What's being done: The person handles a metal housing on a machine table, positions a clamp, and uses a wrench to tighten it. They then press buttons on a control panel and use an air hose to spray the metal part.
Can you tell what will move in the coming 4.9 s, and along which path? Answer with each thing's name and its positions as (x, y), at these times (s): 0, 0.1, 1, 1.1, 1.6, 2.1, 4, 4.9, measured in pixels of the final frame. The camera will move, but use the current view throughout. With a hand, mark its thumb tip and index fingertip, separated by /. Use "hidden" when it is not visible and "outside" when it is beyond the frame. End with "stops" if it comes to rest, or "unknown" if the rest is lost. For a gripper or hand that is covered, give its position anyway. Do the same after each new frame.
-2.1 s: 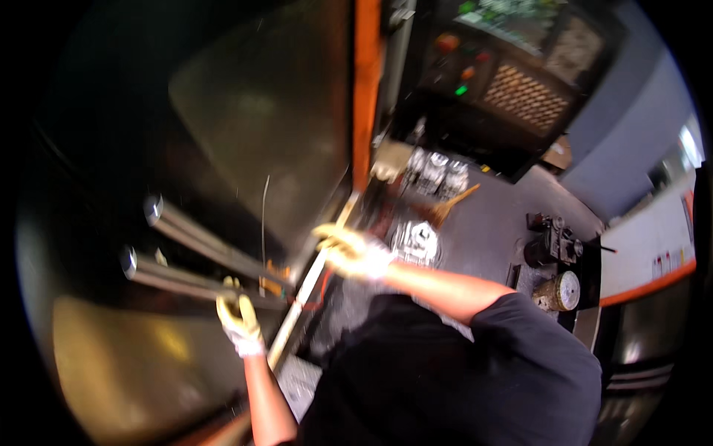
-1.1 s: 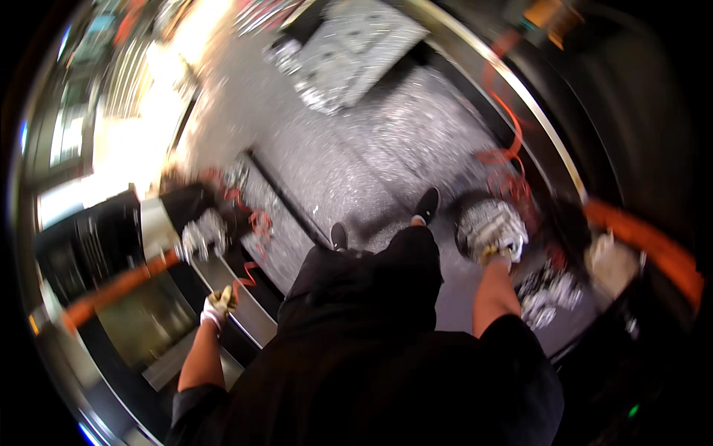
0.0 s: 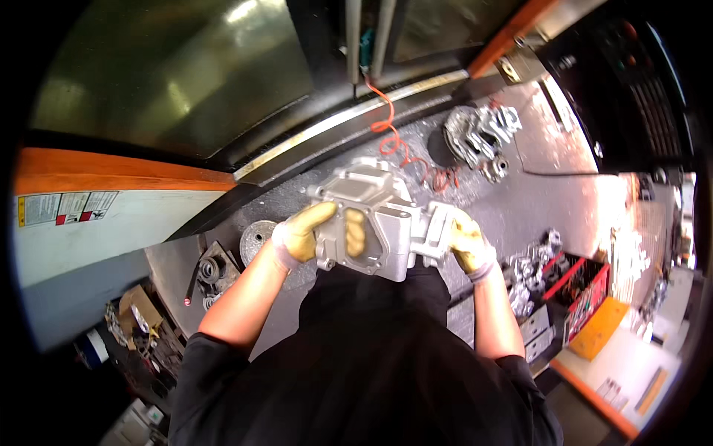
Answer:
cast metal housing: (373, 221) (366, 197) (331, 349) (331, 342) (250, 236) (305, 121) (326, 75) (326, 75)
sliding machine door with window and bar handle: (440, 33) (440, 33) outside outside outside outside outside outside
left hand: (328, 202)/(358, 215) (319, 188)/(351, 201) (320, 341)/(325, 342) (317, 338)/(321, 339) (267, 234)/(274, 237) (340, 141)/(338, 145) (273, 173)/(275, 176) (304, 258)/(307, 263)
right hand: (448, 234)/(435, 211) (439, 204)/(425, 184) (334, 40)/(353, 42) (325, 44)/(342, 44) unknown

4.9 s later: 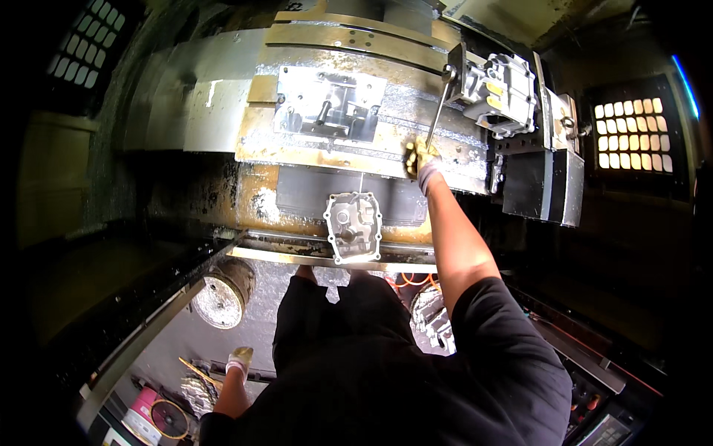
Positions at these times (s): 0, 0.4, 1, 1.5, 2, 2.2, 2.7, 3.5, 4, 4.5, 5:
cast metal housing with yellow marks: (499, 94) (499, 94) (499, 94) (499, 94) (499, 94) (499, 94) (499, 94) (499, 94) (496, 85) (479, 73) (442, 24)
steel combination wrench: (438, 111) (455, 106) (475, 30) (409, 144) (413, 157) stops
dark slotted clamp plate: (456, 71) (456, 71) (456, 71) (456, 71) (456, 71) (456, 71) (456, 71) (402, 116) (408, 119) (414, 122) (414, 122)
left hand: (249, 348)/(250, 348) (267, 326)/(270, 327) (259, 317)/(261, 319) (255, 285)/(253, 289) (427, 80)/(419, 71) (435, 59)/(427, 64) (442, 50)/(427, 72) (398, 118)/(383, 107) (466, 79)/(466, 80) (441, 66)/(434, 58) (415, 66)/(427, 14)
right hand: (415, 138)/(413, 145) (456, 127)/(448, 137) (500, 8)/(499, 20) (426, 178)/(421, 183) (531, 108)/(546, 95) (528, 105)/(541, 93) stops

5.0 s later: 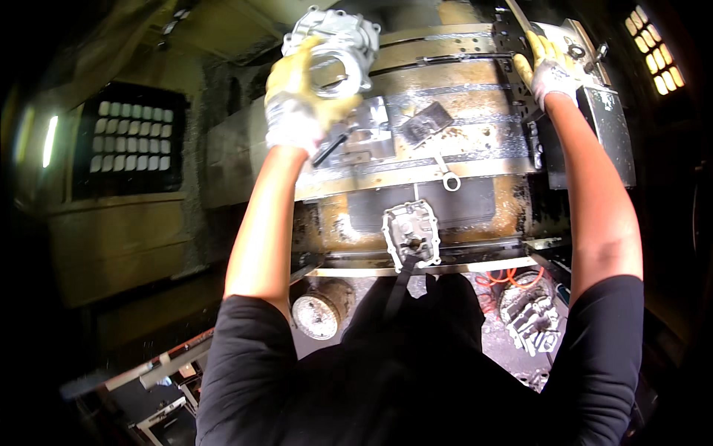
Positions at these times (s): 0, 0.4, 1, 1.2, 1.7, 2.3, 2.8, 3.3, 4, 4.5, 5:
cast metal housing with yellow marks: (331, 51) (325, 102) (461, 404) (438, 410) (474, 348) (490, 330) stops
teal air gun with orange hose: (572, 302) (572, 302) (572, 302) (572, 302) (572, 302) (572, 302) (572, 302) (589, 300) (429, 285) (498, 192) (522, 191)
left hand: (346, 94)/(323, 47) (374, 161)/(358, 101) (413, 329)/(436, 308) (384, 299)/(399, 278) (338, 311)/(333, 294) (322, 339)/(315, 328) (318, 360)/(310, 346) (323, 330)/(318, 313) (423, 287)/(427, 253) (310, 324)/(306, 322) (320, 309)/(319, 306)
right hand: (519, 56)/(532, 32) (381, 155)/(399, 125) (455, 403)/(463, 400) (442, 407)/(442, 408) (464, 350)/(464, 349) (474, 348)/(469, 348) (534, 261)/(550, 258) (540, 267)/(530, 271) (425, 287)/(452, 259) (485, 193)/(481, 196) (503, 203)/(511, 200)

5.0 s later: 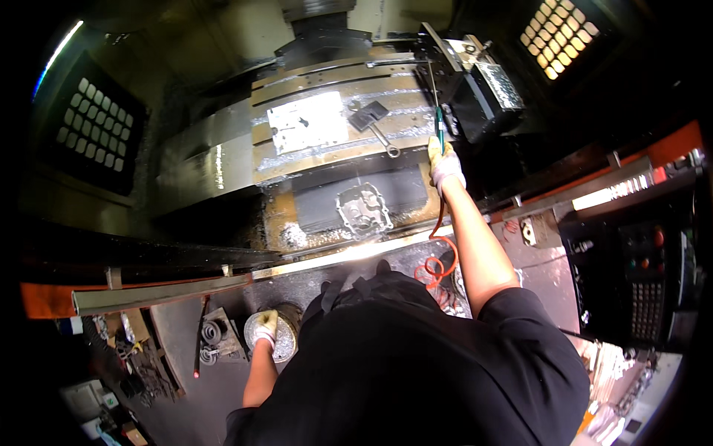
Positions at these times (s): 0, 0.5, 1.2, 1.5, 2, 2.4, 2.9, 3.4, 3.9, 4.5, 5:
teal air gun with orange hose: (439, 127) (461, 181) (432, 81) (456, 168) (414, 159) (385, 248) (407, 276) (435, 279) (434, 256) (402, 218) (386, 232)
left hand: (275, 312)/(273, 314) (269, 319)/(266, 323) (284, 335)/(284, 337) (279, 339)/(279, 343) (256, 328)/(258, 330) (274, 363)/(275, 367) (280, 359)/(279, 360) (290, 357)/(288, 358) (288, 355)/(287, 356) (284, 375)/(280, 376) (285, 375)/(281, 375)
right hand: (428, 140)/(434, 147) (453, 195)/(464, 199) (427, 90)/(436, 101) (447, 180)/(458, 182) (414, 173)/(416, 180) (389, 259)/(400, 259) (407, 287)/(415, 286) (435, 291)/(441, 288) (433, 267)/(438, 265) (399, 228)/(408, 242) (387, 241)/(397, 253)

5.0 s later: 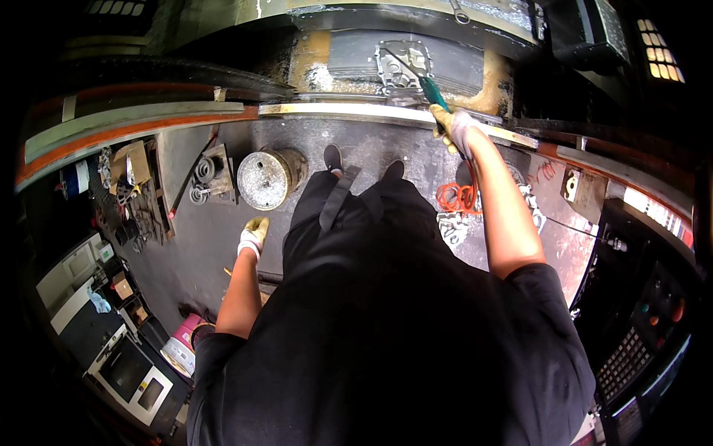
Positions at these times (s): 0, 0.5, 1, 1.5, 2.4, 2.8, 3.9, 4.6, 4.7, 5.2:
cast metal housing: (404, 67) (404, 67) (404, 67) (404, 67) (405, 71) (434, 5) outside outside stops
teal air gun with orange hose: (433, 95) (457, 170) (548, 206) (610, 167) (581, 155) stops
left hand: (267, 220)/(263, 220) (275, 201)/(272, 201) (275, 167)/(273, 166) (281, 128)/(280, 130) (313, 131)/(312, 130) (378, 27)/(387, 32) outside outside stops
right hand: (431, 108)/(436, 127) (456, 183)/(457, 192) (514, 205)/(508, 190) (589, 148)/(587, 172) (427, 112)/(420, 107) (491, 61)/(475, 49) outside outside outside outside

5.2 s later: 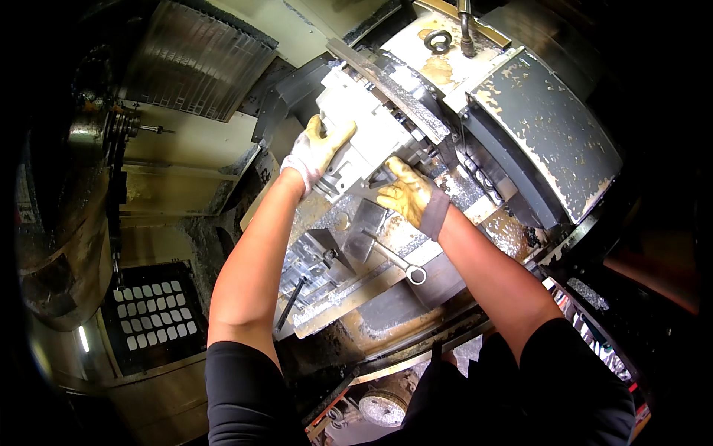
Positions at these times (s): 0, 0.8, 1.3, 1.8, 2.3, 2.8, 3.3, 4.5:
dark slotted clamp plate: (364, 230) (364, 230) (371, 218) (378, 246) (357, 307) (355, 328) (329, 294) (353, 352)
teal air gun with orange hose: (604, 329) (604, 329) (604, 329) (604, 329) (604, 329) (604, 329) (604, 329) (598, 305)
left hand: (355, 123)/(320, 115) (361, 118)/(328, 120) (380, 240)/(347, 213) (385, 250)/(382, 243) (370, 327)/(368, 315) (369, 351)/(368, 333) (339, 304)/(337, 293) (346, 360)/(351, 351)
right hand: (391, 158)/(379, 159) (392, 105)/(390, 56) (392, 104)/(392, 63) (393, 100)/(392, 62) (376, 315)/(364, 279) (415, 351)/(400, 323) (479, 300)/(478, 268) (566, 289)/(576, 279)

